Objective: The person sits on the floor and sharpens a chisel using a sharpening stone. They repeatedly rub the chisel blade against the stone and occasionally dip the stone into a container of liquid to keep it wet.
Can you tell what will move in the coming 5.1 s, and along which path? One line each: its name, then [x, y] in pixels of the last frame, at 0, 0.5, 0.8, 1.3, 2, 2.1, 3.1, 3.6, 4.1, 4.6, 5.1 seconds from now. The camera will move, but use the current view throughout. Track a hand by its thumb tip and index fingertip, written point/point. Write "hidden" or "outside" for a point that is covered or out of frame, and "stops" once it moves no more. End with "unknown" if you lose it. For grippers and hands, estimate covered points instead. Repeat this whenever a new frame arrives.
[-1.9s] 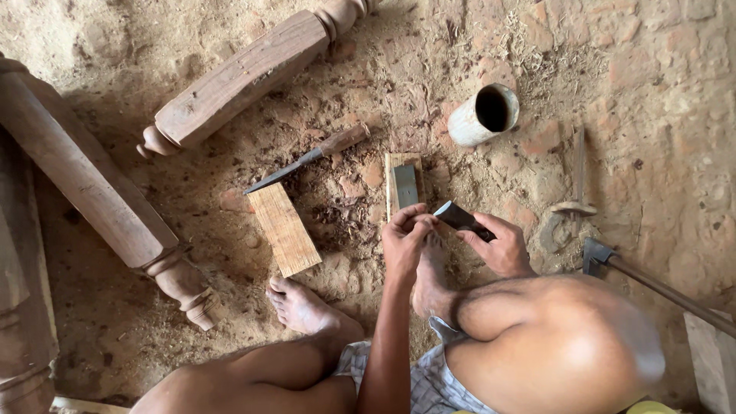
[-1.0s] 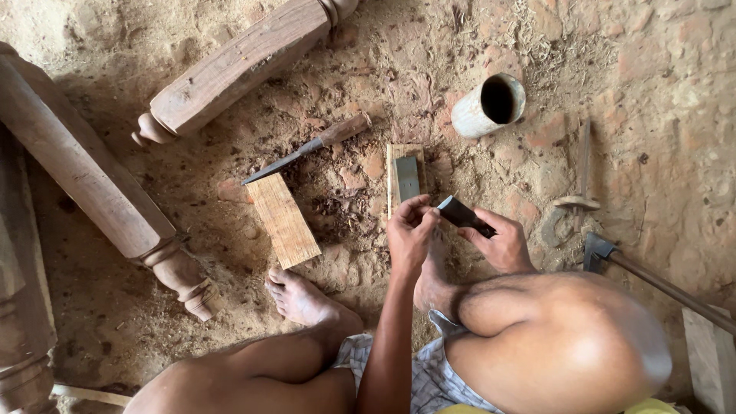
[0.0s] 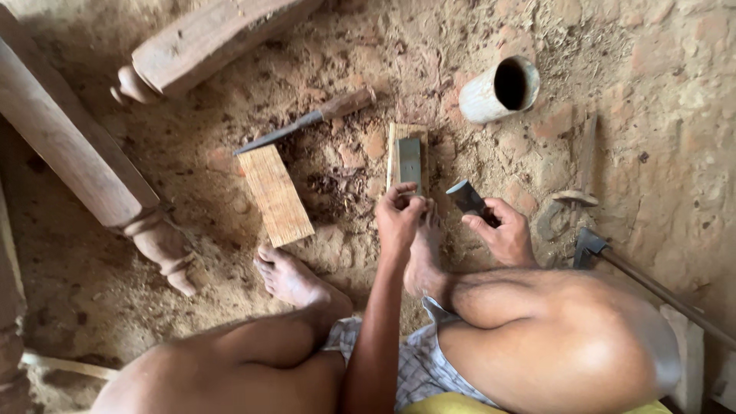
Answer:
wide dark chisel with metal-ringed handle: [478, 208] [482, 197] [494, 212] [522, 202] [590, 116] [583, 104] [569, 167] [498, 205] [482, 206] [466, 210] [455, 182]
left hand: [418, 199]/[415, 185] [411, 215]/[400, 205] [435, 201]/[437, 165] [497, 255]/[471, 209] [489, 242]/[473, 206] [486, 253]/[473, 210] [424, 216]/[384, 201] [423, 216]/[403, 205] [417, 233]/[402, 224] [444, 261]/[418, 219] [422, 230]/[396, 187]
right hand: [467, 219]/[475, 208] [472, 198]/[471, 180] [473, 200]/[477, 192] [531, 182]/[518, 173] [536, 112]/[535, 105] [530, 104]/[519, 98] [562, 147]/[553, 151] [498, 184]/[483, 195] [446, 217]/[444, 193] [438, 215]/[425, 201] [426, 186]/[409, 171]

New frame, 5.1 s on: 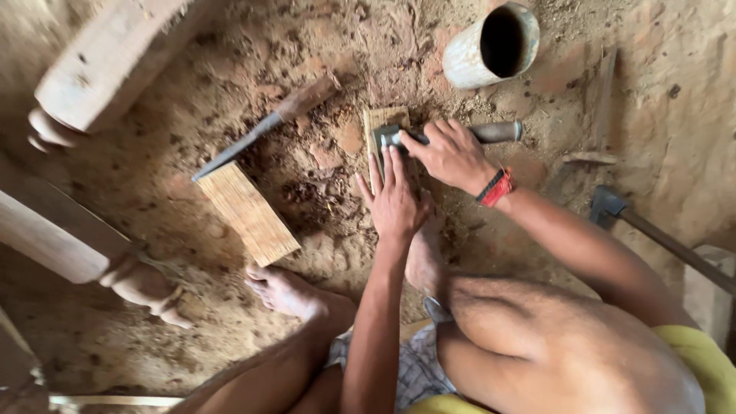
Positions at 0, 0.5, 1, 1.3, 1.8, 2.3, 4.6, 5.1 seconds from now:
wide dark chisel with metal-ringed handle: [453, 136] [443, 135] [428, 133] [432, 162] [434, 153] [439, 138] hidden hidden
left hand: [423, 192]/[389, 149] [420, 183]/[380, 148] [410, 177]/[367, 140] [408, 202]/[379, 172] [416, 193]/[378, 156] [422, 182]/[384, 148] [433, 173]/[410, 145] unknown
right hand: [421, 145]/[399, 132] [401, 141]/[381, 125] [385, 140]/[370, 120] [387, 172]/[374, 152] [394, 158]/[374, 138] [398, 140]/[373, 126] unknown

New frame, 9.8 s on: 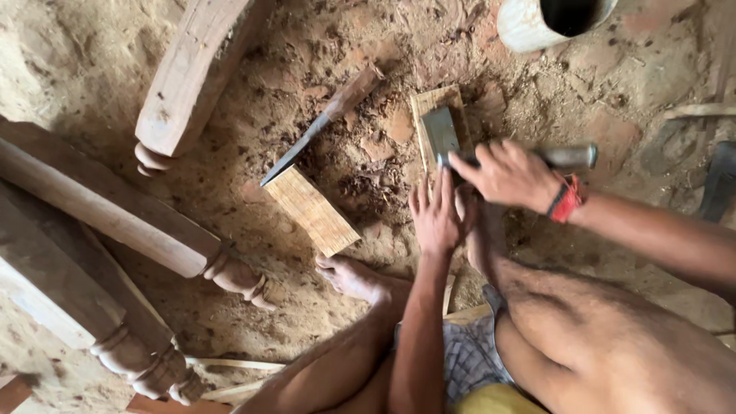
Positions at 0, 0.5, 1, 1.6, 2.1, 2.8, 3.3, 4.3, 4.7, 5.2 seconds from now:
wide dark chisel with metal-ringed handle: [516, 158] [520, 158] [521, 158] [527, 150] [522, 158] [513, 123] [523, 151] [523, 140] [520, 105] [517, 112]
left hand: [469, 195]/[442, 167] [476, 197]/[446, 167] [470, 188]/[445, 161] [476, 189]/[453, 157] [473, 190]/[451, 163] [479, 169]/[448, 136] [481, 198]/[463, 169] [470, 190]/[455, 158] [472, 161]/[442, 132] [479, 174]/[447, 142]
right hand: [463, 163]/[441, 145] [466, 164]/[441, 147] [466, 160]/[442, 144] [474, 153]/[446, 139] [470, 161]/[446, 145] [473, 131]/[444, 115] [481, 161]/[456, 147] [469, 144]/[447, 130] [469, 121]/[444, 106] [463, 123]/[440, 108]

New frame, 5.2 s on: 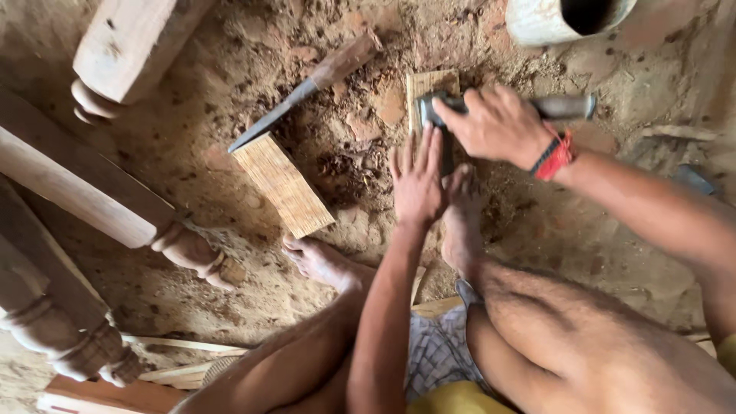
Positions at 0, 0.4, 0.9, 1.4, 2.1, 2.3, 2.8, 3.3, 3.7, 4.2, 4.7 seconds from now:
wide dark chisel with metal-ringed handle: [508, 108] [481, 108] [498, 149] [513, 145] [522, 150] [523, 153] [524, 153] [534, 132] [576, 134] [585, 144] [573, 149]
left hand: [461, 167]/[433, 130] [412, 113]/[395, 98] [448, 129]/[455, 119] [462, 138]/[458, 122] [471, 140]/[464, 119] [471, 144]/[466, 121] [476, 147]/[463, 124] [463, 139]/[456, 123] [469, 133]/[475, 129] [469, 149]/[478, 137] [484, 167]/[485, 145]
right hand: [454, 111]/[433, 93] [459, 93]/[452, 106] [493, 138]/[477, 140] [512, 133]/[494, 123] [519, 138]/[503, 140] [520, 140]/[504, 144] [524, 142]/[508, 134] [533, 132]/[523, 138] [524, 158]/[519, 129] [512, 178]/[512, 145] [509, 181]/[507, 151]

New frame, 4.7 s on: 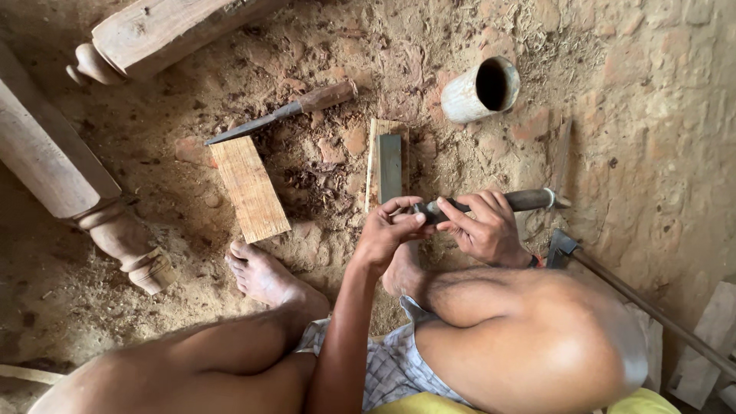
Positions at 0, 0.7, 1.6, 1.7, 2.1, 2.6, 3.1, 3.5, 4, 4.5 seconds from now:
wide dark chisel with metal-ringed handle: [483, 206] [522, 101] [575, 97] [549, 102] [436, 176] [424, 197] [427, 179] [426, 174] [426, 163] [424, 178]
left hand: [420, 217]/[421, 202] [393, 220]/[387, 210] [391, 208]/[373, 201] [393, 201]/[367, 194] [400, 190]/[370, 183] [403, 235]/[385, 212] [410, 237]/[376, 195] [405, 220]/[374, 180] [393, 221]/[375, 177] [395, 218]/[381, 180]
right hand: [440, 226]/[438, 200] [506, 95]/[508, 81] [532, 82]/[525, 74] [529, 101]/[523, 79] [421, 181]/[421, 148] [400, 210]/[390, 187] [411, 193]/[382, 179] [412, 178]/[375, 167] [407, 174]/[372, 168] [410, 183]/[379, 170]

